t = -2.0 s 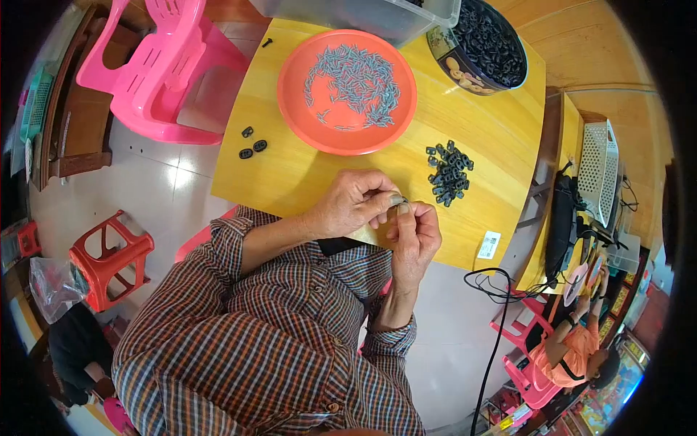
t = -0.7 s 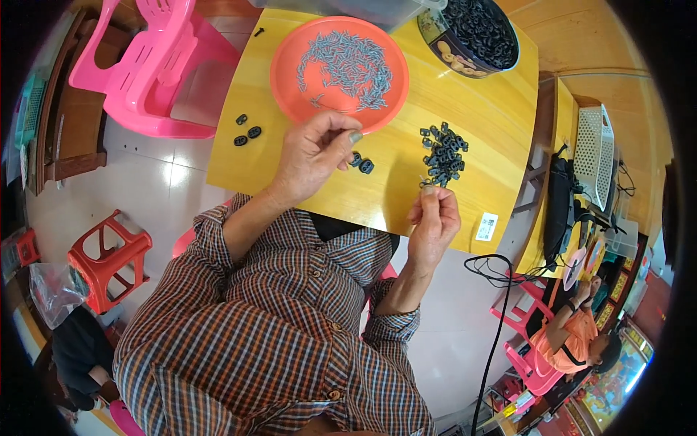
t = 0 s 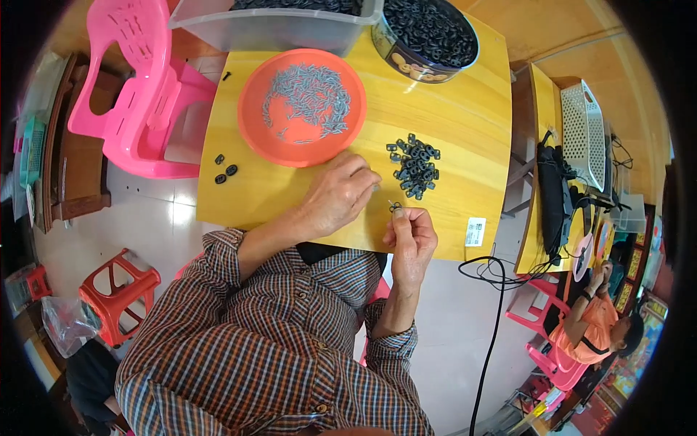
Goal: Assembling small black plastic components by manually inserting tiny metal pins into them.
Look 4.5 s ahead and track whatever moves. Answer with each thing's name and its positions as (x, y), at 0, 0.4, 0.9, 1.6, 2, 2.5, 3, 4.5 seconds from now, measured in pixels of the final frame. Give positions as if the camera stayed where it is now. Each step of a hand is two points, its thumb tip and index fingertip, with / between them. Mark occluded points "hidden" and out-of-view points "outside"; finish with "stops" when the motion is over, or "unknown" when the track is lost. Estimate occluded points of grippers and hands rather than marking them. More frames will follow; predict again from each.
small black plastic frame piece: (395, 207) (403, 209) (407, 209) (416, 203) stops
left hand: (369, 188)/(376, 180) (383, 166)/(391, 157) (383, 156)/(393, 142) (387, 166)/(401, 151) (403, 168)/(417, 154) (395, 162)/(407, 151) (401, 159)/(410, 152) (401, 191)/(412, 185)
right hand: (404, 210)/(399, 218) (411, 213)/(406, 220) (411, 214)/(407, 219) (421, 207)/(416, 212) (424, 206)/(419, 211) (426, 207)/(420, 213) (426, 207)/(420, 214) (421, 210)/(415, 215)

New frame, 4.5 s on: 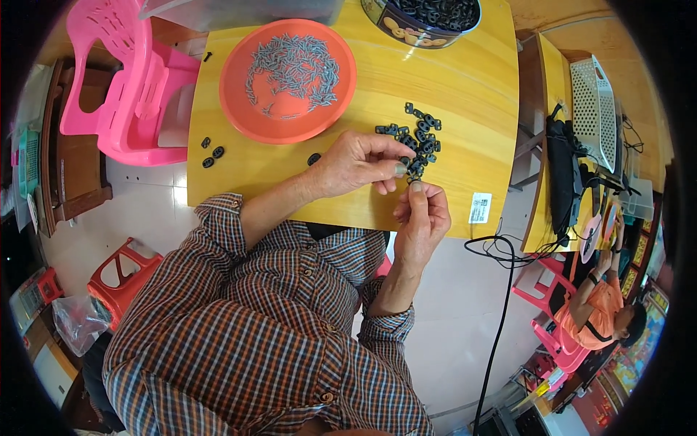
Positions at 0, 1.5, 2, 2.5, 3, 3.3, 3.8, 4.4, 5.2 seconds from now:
left hand: (398, 166)/(410, 159) (393, 179)/(409, 167) (396, 181)/(407, 168) (399, 172)/(409, 164) (396, 168)/(410, 153) (395, 173)/(411, 160) stops

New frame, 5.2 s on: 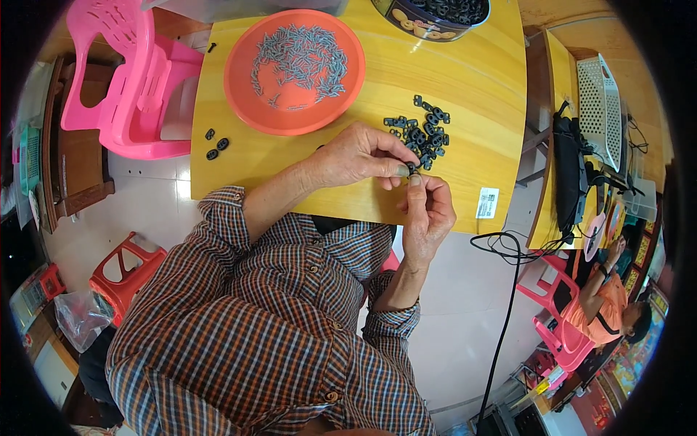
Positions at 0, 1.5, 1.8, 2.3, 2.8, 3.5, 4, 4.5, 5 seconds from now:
small black plastic frame piece: (414, 172) (411, 181) (411, 187) (411, 184) (379, 178) (341, 174) stops
black oval plastic insert: (411, 167) (410, 178) (410, 185) (410, 182) (379, 177) (341, 174) stops
left hand: (400, 169)/(413, 164) (399, 178)/(414, 172) (400, 186)/(416, 182) (401, 187)/(415, 179) (366, 174)/(377, 163) (336, 160)/(342, 151) (340, 163)/(346, 154) (346, 169)/(350, 159) (289, 124)/(292, 112)
right hand: (418, 179)/(413, 184) (417, 185)/(414, 192) (415, 193)/(414, 195) (417, 185)/(412, 192) (389, 183)/(386, 185) (354, 177)/(359, 183) (424, 154)/(429, 153) (400, 142)/(404, 141) (365, 112)/(368, 109)

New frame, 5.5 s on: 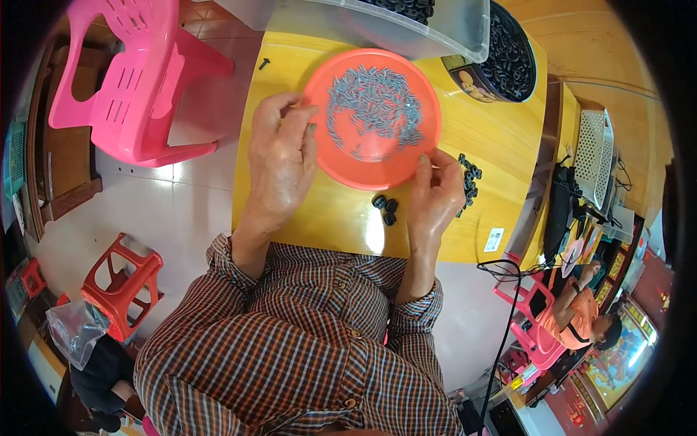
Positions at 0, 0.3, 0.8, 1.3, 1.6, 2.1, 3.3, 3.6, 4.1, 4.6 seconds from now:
left hand: (308, 132)/(314, 111) (307, 129)/(316, 111) (307, 127)/(308, 109) (296, 123)/(298, 107) stops
right hand: (420, 160)/(429, 154) (422, 182)/(419, 155) (389, 179)/(387, 145) (391, 188)/(389, 161) (401, 195)/(393, 169) (404, 197)/(400, 180) (386, 190)/(379, 151) (377, 183)/(376, 152) (379, 190)/(379, 180) (410, 187)/(410, 182)

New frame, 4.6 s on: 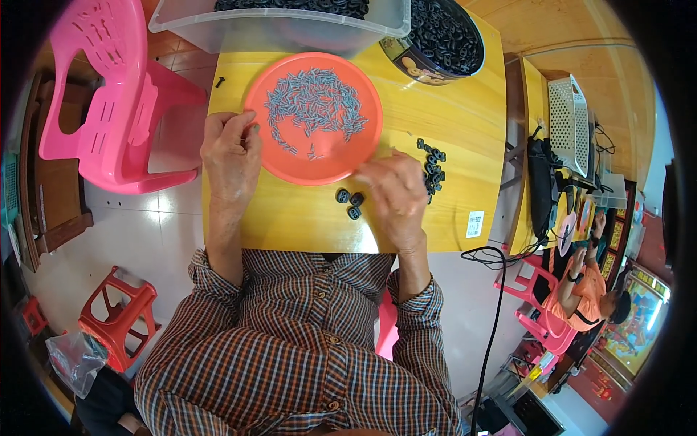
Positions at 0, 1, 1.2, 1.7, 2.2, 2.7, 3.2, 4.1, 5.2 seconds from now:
right hand: (369, 178)/(367, 172) (417, 140)/(418, 138) (413, 149)/(415, 147) (398, 151)/(400, 149) (447, 191)/(450, 187) (431, 197)/(434, 194) (415, 197)/(421, 192) (424, 202)/(414, 203) (423, 206)/(419, 198)

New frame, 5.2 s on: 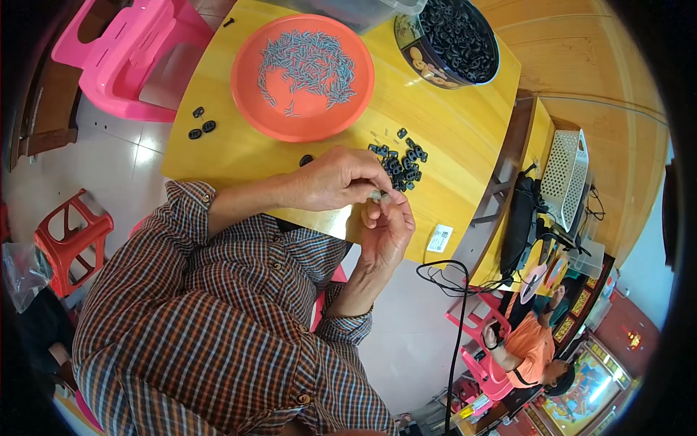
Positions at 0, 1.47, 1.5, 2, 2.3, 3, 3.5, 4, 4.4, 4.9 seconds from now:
small black plastic frame piece: (382, 195) (397, 192) (397, 191) (399, 194) (402, 193) (406, 195) (409, 195) (409, 195) (402, 194) (399, 193)
left hand: (372, 192)/(381, 189) (384, 145)/(388, 140) (384, 144)/(387, 140) (382, 145)/(383, 139) (385, 146)/(385, 139) (386, 200)/(390, 199) (393, 204)/(396, 200) (389, 196)/(395, 194) (387, 185)/(392, 185) (385, 185)/(391, 184)
right hand: (391, 198)/(389, 190) (403, 198)/(396, 199) (403, 198)/(396, 199) (404, 200)/(397, 198) (407, 200)/(400, 199) (407, 200)/(405, 197) (413, 204)/(408, 201) (411, 203)/(406, 200) (404, 202)/(397, 201) (401, 201)/(395, 199)

